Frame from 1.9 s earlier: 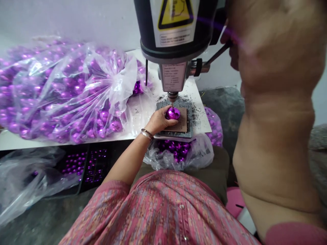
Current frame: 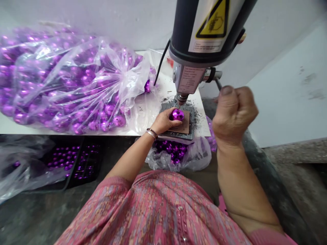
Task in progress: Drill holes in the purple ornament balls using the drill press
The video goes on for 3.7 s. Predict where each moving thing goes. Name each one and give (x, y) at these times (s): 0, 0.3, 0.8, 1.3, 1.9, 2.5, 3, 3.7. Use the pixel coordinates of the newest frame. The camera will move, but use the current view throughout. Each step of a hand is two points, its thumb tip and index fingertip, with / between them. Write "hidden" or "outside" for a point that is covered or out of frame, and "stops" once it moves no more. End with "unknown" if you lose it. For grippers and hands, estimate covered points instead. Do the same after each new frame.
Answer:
shiny purple ornament ball: (178, 115) (178, 116) (177, 138) hidden hidden hidden hidden hidden
drill press feed lever with red knob: (219, 84) (233, 68) (233, 65) (232, 65) (231, 68) (228, 72) stops
large clear plastic bag of purple balls: (77, 83) (77, 83) (77, 83) (76, 81) (71, 74) (72, 82) (79, 79) (79, 79)
shiny purple ornament ball: hidden hidden hidden hidden hidden (154, 108) (154, 105) (153, 97)
left hand: (180, 123)/(178, 110) (180, 124)/(179, 111) (176, 147)/(182, 128) (152, 95)/(152, 93) (111, 48)/(118, 42) (137, 92)/(140, 89) (156, 111)/(154, 98) (157, 102)/(150, 97)
right hand: (227, 89)/(220, 106) (260, 12)/(240, 60) (268, 1)/(238, 50) (261, 6)/(235, 52) (264, 20)/(232, 66) (261, 35)/(229, 65) (260, 35)/(235, 76) (263, 37)/(235, 78)

